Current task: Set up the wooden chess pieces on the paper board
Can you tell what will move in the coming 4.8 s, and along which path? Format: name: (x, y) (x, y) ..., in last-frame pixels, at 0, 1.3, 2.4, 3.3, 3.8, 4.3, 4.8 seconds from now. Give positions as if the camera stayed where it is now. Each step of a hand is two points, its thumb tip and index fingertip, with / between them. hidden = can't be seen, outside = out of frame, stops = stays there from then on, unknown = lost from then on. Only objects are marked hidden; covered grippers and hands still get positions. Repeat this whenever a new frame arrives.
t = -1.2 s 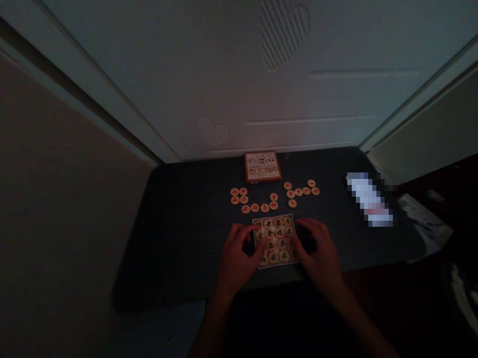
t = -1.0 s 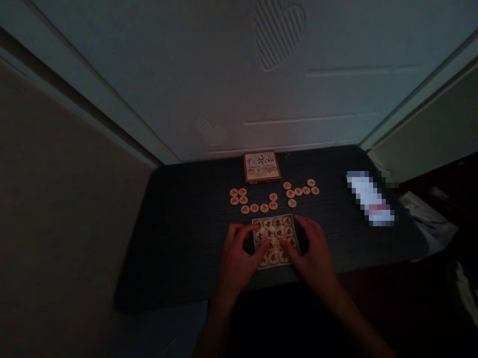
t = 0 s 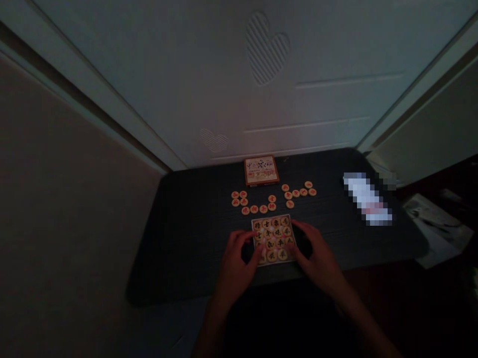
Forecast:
left hand: (260, 246)/(258, 236) (256, 239)/(256, 226) (252, 239)/(255, 229) (255, 238)/(261, 227) (236, 211)/(238, 198) (233, 203)/(230, 190) (232, 199)/(230, 190)
right hand: (292, 245)/(292, 223) (291, 235)/(286, 226) (296, 237)/(289, 229) (296, 246)/(289, 238) (295, 250)/(289, 234) (294, 252)/(289, 234) (309, 205)/(304, 197)

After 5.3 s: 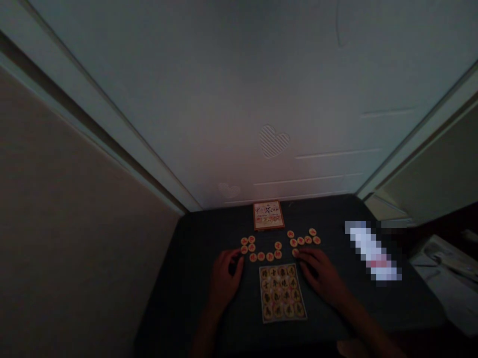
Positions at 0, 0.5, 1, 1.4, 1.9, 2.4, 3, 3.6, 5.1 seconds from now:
round wooden chess piece: (278, 255) (278, 255) (278, 255) (278, 255) (278, 255) (278, 255) (278, 255) (278, 254) (269, 270)
left hand: (242, 260)/(241, 252) (254, 265)/(257, 260) (264, 255)/(267, 251) (271, 258)/(271, 254) (264, 260)/(267, 253) (252, 261)/(256, 253) (271, 255)/(272, 253) (279, 257)/(279, 257) (273, 270)/(273, 270)
right hand: (305, 266)/(296, 256) (304, 289)/(298, 277) (304, 284)/(297, 276) stops

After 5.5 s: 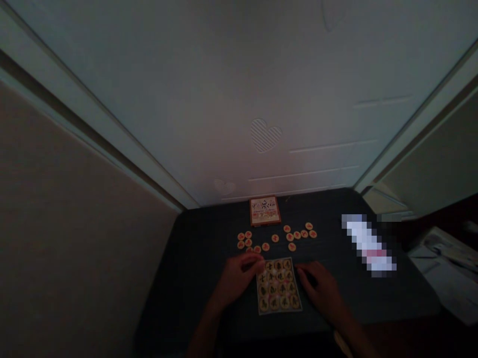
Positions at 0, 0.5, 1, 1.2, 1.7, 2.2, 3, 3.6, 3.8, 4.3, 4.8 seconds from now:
left hand: (263, 264)/(266, 264) (258, 266)/(260, 259) (261, 276)/(262, 266) (261, 278)/(265, 268) (260, 277)/(265, 262) (264, 274)/(266, 265) stops
right hand: (301, 273)/(295, 271) (301, 274)/(295, 272) (301, 274)/(296, 273) (301, 274)/(296, 272) (301, 274)/(295, 271) (301, 274)/(295, 271) (301, 275)/(295, 272) (301, 275)/(296, 271) (301, 275)/(296, 271) (301, 273)/(296, 269) (283, 242)/(280, 242)

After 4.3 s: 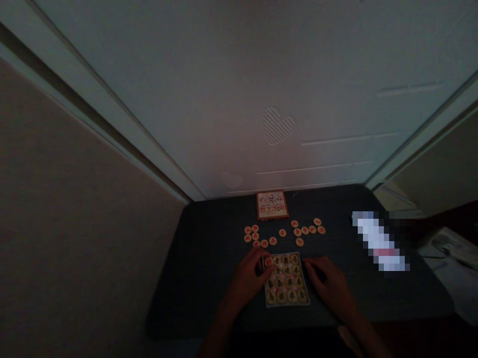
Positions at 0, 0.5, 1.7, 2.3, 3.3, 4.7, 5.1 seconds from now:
round wooden chess piece: (282, 233) (282, 233) (285, 257) (281, 257) (276, 259) stops
right hand: (309, 268)/(303, 264) (291, 236)/(288, 236) (285, 258)/(279, 251) (283, 257)/(276, 253) (279, 260)/(276, 259) (284, 261)/(276, 261) (289, 258)/(281, 256)

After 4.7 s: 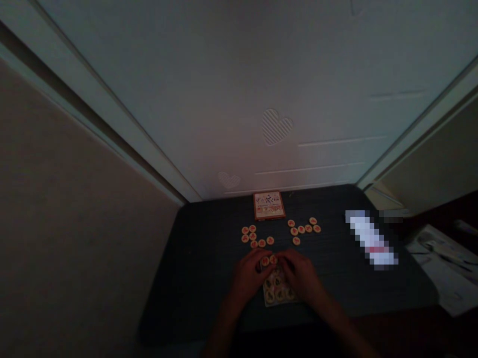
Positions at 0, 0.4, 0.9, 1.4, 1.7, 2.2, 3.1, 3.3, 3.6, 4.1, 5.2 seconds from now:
round wooden chess piece: (262, 243) (262, 243) (262, 243) (262, 243) (262, 243) (262, 243) (281, 264) (283, 270) (283, 271) (273, 264) (283, 269)
left hand: (273, 266)/(274, 255) (274, 266)/(274, 255) (274, 265)/(274, 254) (274, 267)/(274, 254) (265, 256)/(266, 245) (263, 245)/(266, 242) (283, 271)/(286, 259) (288, 276)/(289, 266) (287, 278)/(288, 267) (278, 271)/(273, 262) (285, 273)/(288, 266)
right hand: (282, 260)/(274, 260) (286, 257)/(279, 255) (280, 263)/(276, 262) (281, 264)/(275, 261) (287, 266)/(281, 264) (302, 269)/(297, 266) (293, 269)/(288, 264) (290, 272)/(287, 268) (289, 272)/(291, 277) (294, 270)/(292, 272) (289, 275)/(286, 269)

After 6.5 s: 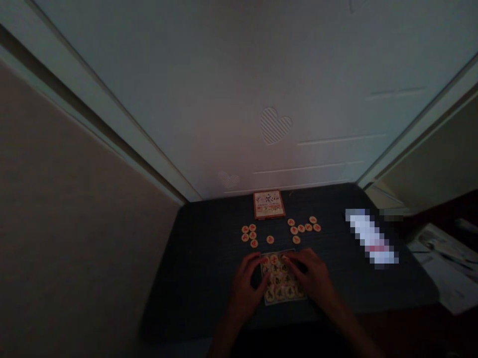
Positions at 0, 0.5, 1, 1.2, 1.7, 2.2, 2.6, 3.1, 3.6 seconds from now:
round wooden chess piece: (302, 229) (302, 229) (302, 229) (302, 229) (302, 229) (302, 229) (301, 229) (307, 240) (307, 244)
right hand: (288, 262)/(284, 258) (286, 260)/(284, 258) (288, 265)/(283, 259) (287, 264)/(283, 260) (290, 266)/(286, 260) (311, 248)/(304, 241) (311, 247)/(299, 239) (312, 254)/(305, 243) (309, 254)/(306, 247)

